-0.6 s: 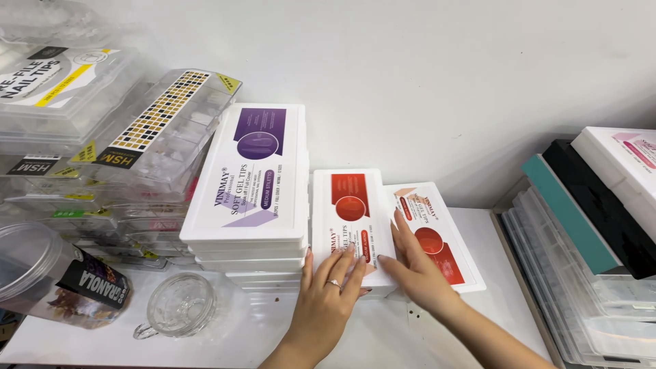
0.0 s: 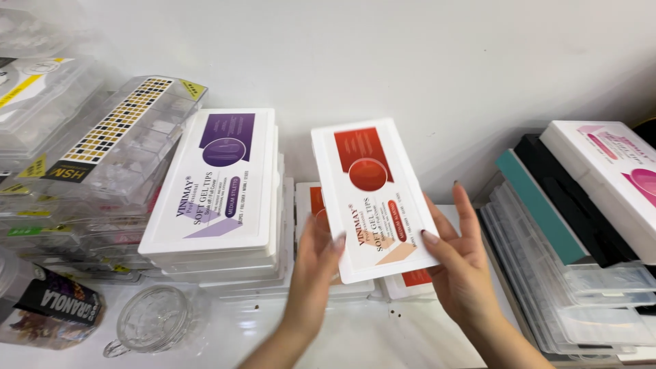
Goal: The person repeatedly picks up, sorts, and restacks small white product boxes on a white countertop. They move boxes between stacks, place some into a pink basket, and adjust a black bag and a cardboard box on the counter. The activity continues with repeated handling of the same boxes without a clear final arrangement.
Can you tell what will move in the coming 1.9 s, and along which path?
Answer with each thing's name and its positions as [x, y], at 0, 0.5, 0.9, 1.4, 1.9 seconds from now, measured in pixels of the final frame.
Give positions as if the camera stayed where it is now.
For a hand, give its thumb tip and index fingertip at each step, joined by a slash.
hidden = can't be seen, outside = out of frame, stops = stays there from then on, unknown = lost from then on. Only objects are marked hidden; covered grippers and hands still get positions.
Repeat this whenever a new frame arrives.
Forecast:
white gel tips box with red label: [373, 197] [349, 142] [208, 158] [212, 166] [212, 166]
white gel tips box with red label: [326, 238] [326, 238] [305, 244] [286, 234] [320, 209]
left hand: [339, 245]/[322, 218] [289, 168]/[310, 153] [121, 152]/[176, 149] [128, 156]/[180, 154] [187, 259]/[145, 120]
right hand: [426, 242]/[449, 186] [354, 303]/[344, 249] [342, 306]/[311, 252] [339, 276]/[307, 251] [379, 200]/[372, 185]

